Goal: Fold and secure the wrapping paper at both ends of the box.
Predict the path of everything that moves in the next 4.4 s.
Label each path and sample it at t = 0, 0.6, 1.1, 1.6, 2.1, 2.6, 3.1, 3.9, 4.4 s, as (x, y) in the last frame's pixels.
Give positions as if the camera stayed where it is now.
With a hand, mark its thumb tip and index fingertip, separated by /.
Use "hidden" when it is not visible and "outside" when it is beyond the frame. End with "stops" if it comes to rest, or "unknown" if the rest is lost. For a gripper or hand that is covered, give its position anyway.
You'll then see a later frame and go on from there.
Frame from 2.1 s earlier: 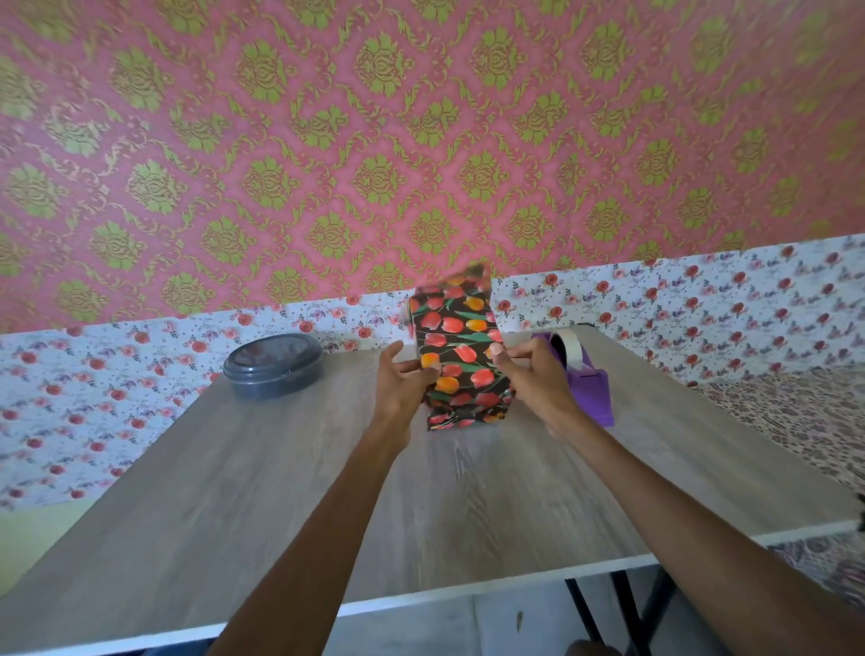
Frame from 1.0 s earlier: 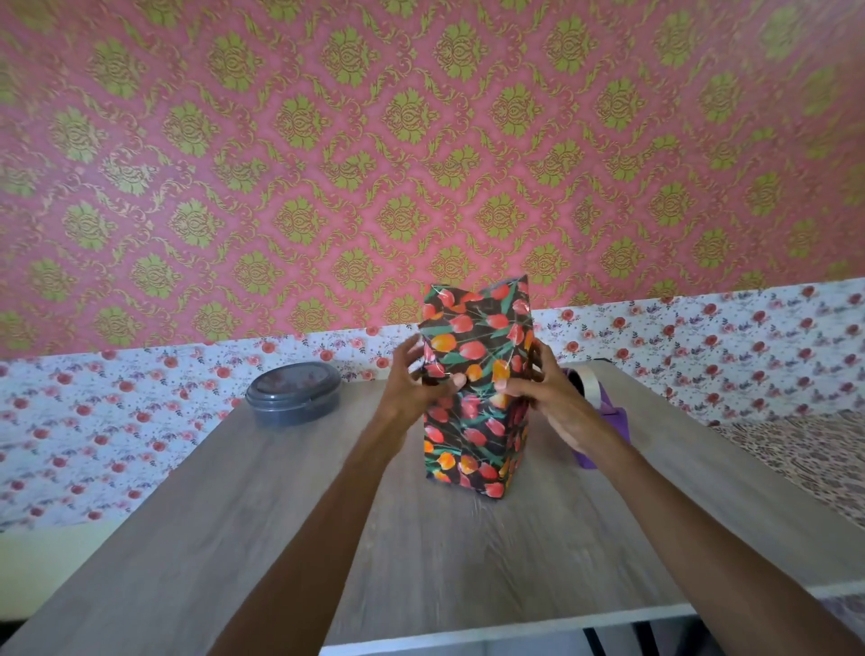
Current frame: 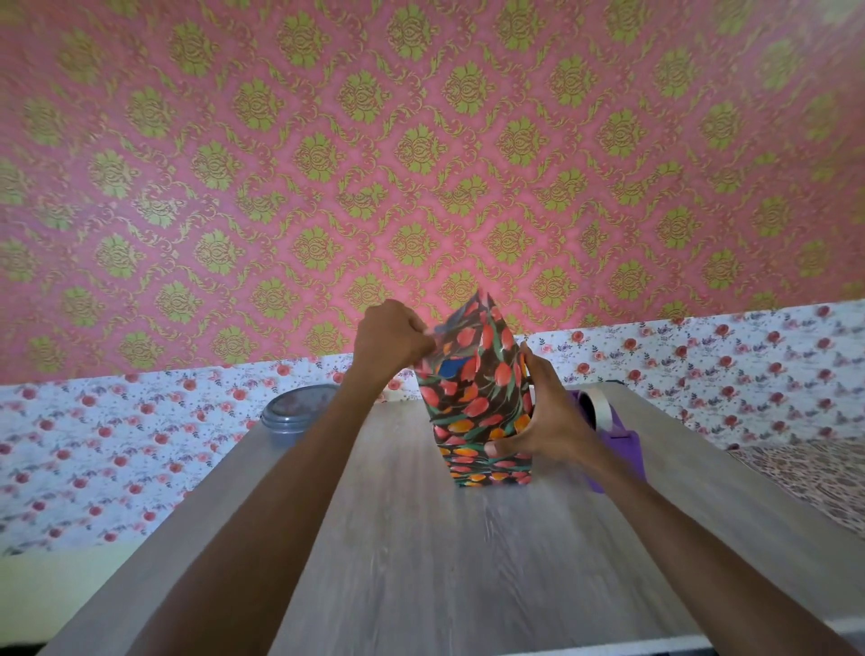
box wrapped in tulip-print paper: (477, 395) (477, 396) (474, 400) (463, 418) (444, 416) (457, 403) (461, 404) (450, 423) (458, 393)
left hand: (428, 343)/(428, 344) (438, 351)/(435, 358) (451, 337)/(441, 324) (467, 337)/(500, 305) (436, 328)/(471, 330) (455, 402)/(440, 366) (485, 408)/(456, 377) (479, 363)/(475, 379) (464, 480)/(469, 407)
right hand: (480, 446)/(517, 347) (487, 454)/(507, 366) (491, 460)/(504, 363) (469, 465)/(488, 360) (461, 475)/(485, 357) (466, 464)/(491, 357) (478, 458)/(497, 357) (456, 456)/(474, 363) (470, 457)/(486, 369)

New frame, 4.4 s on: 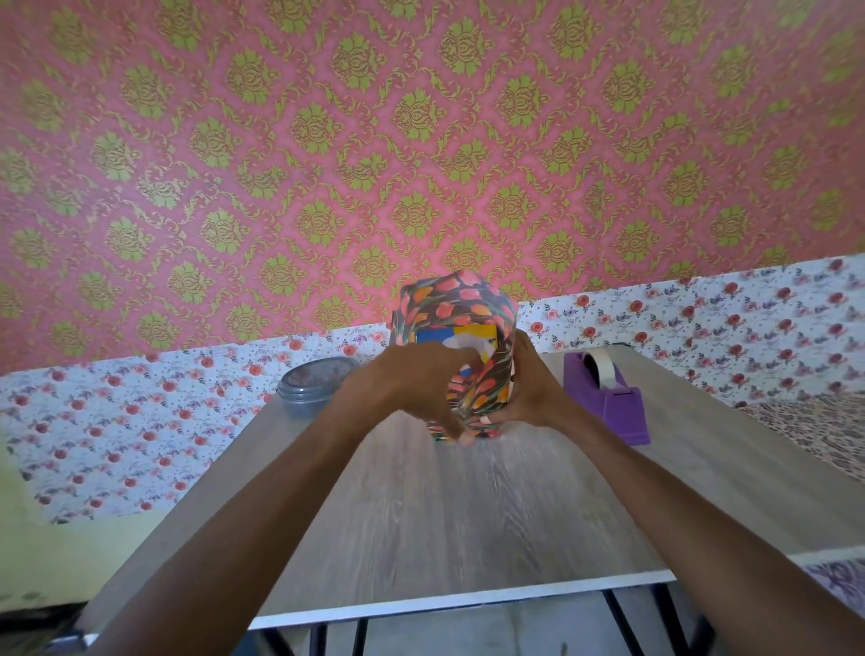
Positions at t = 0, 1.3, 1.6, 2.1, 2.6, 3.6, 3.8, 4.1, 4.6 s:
box wrapped in tulip-print paper: (462, 354) (470, 355) (475, 356) (477, 358) (477, 360) (498, 362) (514, 363) stops
left hand: (469, 433)/(472, 367) (470, 370)/(440, 350) (465, 370)/(433, 353) (475, 380)/(443, 362) (479, 374)/(453, 362) (486, 370)/(462, 376) (498, 371)/(474, 376) (506, 367)/(469, 368) (507, 378)/(481, 375)
right hand: (475, 415)/(490, 332) (483, 376)/(498, 343) (478, 372)/(498, 340) (492, 358)/(508, 343) (497, 349)/(511, 355) (514, 357)/(527, 375) (528, 357)/(542, 370) (526, 359)/(539, 373) (528, 411)/(537, 381)

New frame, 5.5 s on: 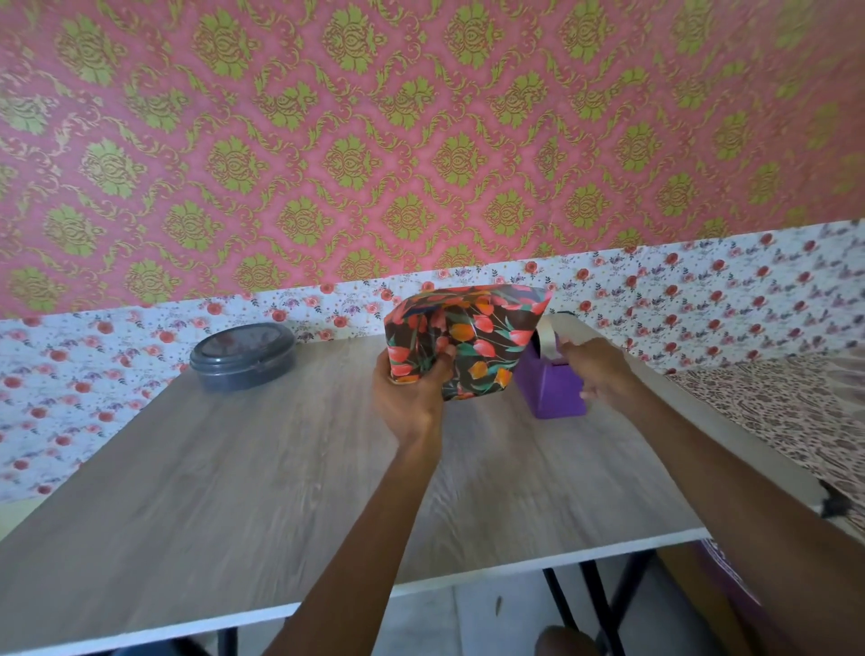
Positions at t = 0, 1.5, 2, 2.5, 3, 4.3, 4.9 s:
box wrapped in tulip-print paper: (459, 342) (457, 339) (459, 336) (442, 326) (443, 324) (452, 313) (452, 311)
piece of clear tape: hidden hidden (569, 369) (449, 319) (445, 315) hidden hidden
left hand: (450, 351)/(418, 346) (448, 347)/(410, 343) (447, 343)/(409, 341) (442, 347)/(412, 338) (443, 343)/(406, 336) (438, 329)/(403, 330) (435, 327)/(399, 327)
right hand: (563, 341)/(569, 365) (564, 376)/(568, 369) (572, 367)/(567, 371) (444, 327)/(451, 277) (456, 313)/(456, 272) (477, 364)/(464, 325) (471, 338)/(438, 293)

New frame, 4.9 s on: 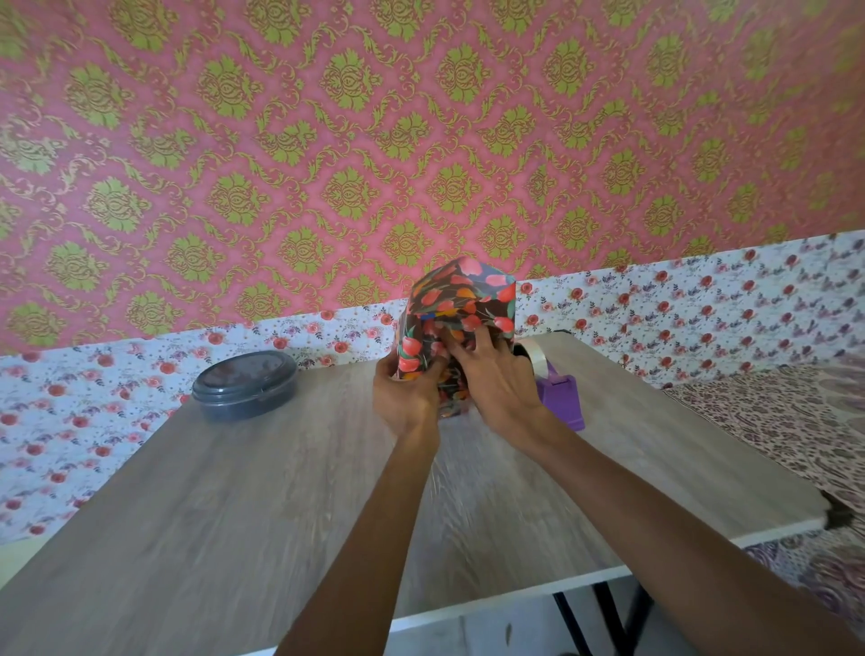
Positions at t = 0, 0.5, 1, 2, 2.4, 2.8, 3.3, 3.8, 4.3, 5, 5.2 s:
box wrapped in tulip-print paper: (456, 335) (449, 343) (453, 347) (438, 347) (431, 354) (437, 360) (437, 371) (440, 374) (445, 408) stops
left hand: (440, 352)/(404, 353) (429, 342)/(409, 355) (419, 347)/(410, 361) (392, 338)/(380, 355) (384, 365)/(380, 391) (372, 334)/(375, 312) (362, 361)/(378, 342) (397, 380)/(391, 361) (390, 448)/(398, 436) (403, 396)/(395, 398) (408, 404)/(396, 403)
right hand: (476, 362)/(441, 319) (474, 348)/(521, 339) (491, 338)/(502, 366) (423, 354)/(491, 351) (471, 354)/(480, 360) (488, 332)/(487, 317) (509, 359)/(485, 330) (510, 369)/(489, 352) (531, 423)/(503, 415) (491, 389)/(498, 384) (494, 398)/(496, 389)

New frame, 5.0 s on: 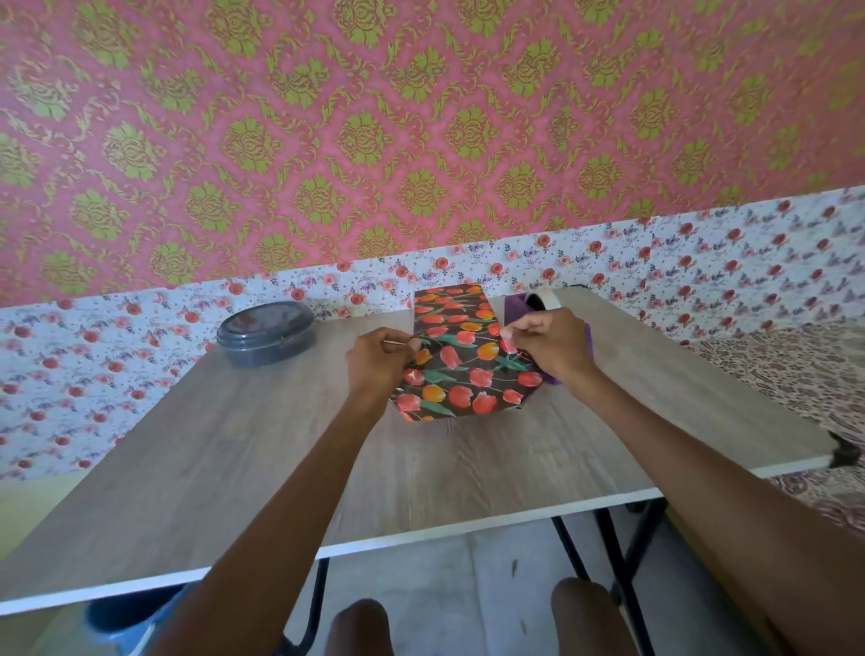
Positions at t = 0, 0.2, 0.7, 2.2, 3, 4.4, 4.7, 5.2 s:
box wrapped in tulip-print paper: (462, 353) (462, 351) (458, 353) (459, 351) (453, 310) (459, 321) (465, 324) (467, 324)
left hand: (418, 339)/(410, 341) (423, 346)/(411, 345) (412, 348)/(406, 347) (414, 359)/(404, 358) (386, 291)/(387, 288) (436, 300)/(416, 294) (447, 289)/(418, 289) (416, 289)/(409, 283)
right hand: (505, 333)/(512, 329) (507, 341)/(510, 333) (511, 342)/(508, 330) (530, 378)/(514, 376) (520, 313)/(509, 287) (480, 293)/(490, 281) (473, 275)/(512, 270) (485, 277)/(499, 282)

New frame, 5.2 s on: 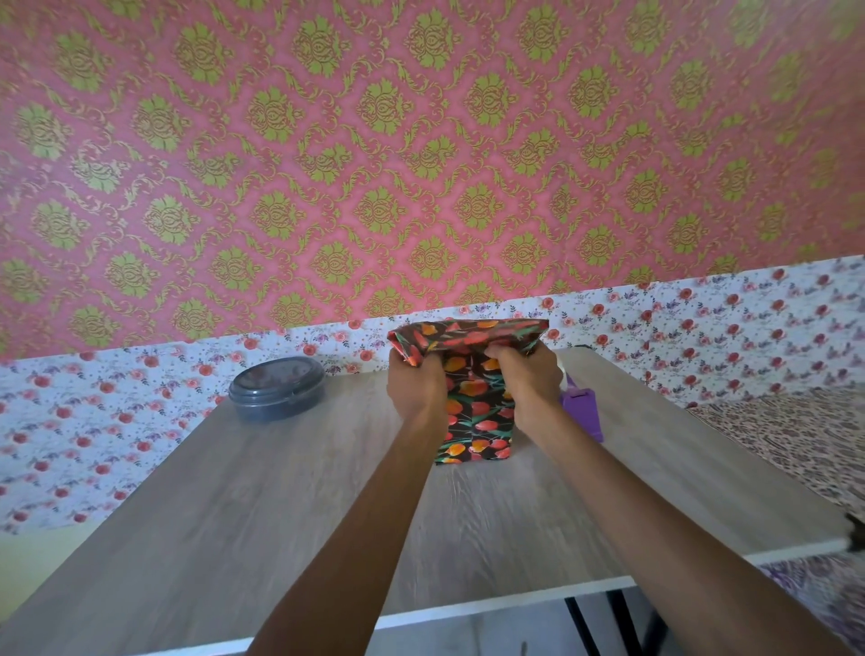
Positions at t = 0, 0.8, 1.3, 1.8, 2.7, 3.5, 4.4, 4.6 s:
left hand: (426, 355)/(420, 349) (451, 342)/(422, 355) (441, 345)/(454, 328) (443, 370)/(459, 360) (444, 371)/(463, 351) (446, 365)/(460, 350) (451, 358)/(460, 346) (447, 359)/(454, 345)
right hand: (491, 345)/(505, 349) (484, 340)/(514, 354) (486, 342)/(514, 352) (491, 343)/(513, 348) (523, 343)/(510, 324) (553, 319)/(534, 318) (538, 343)/(506, 328) (482, 357)/(476, 344)

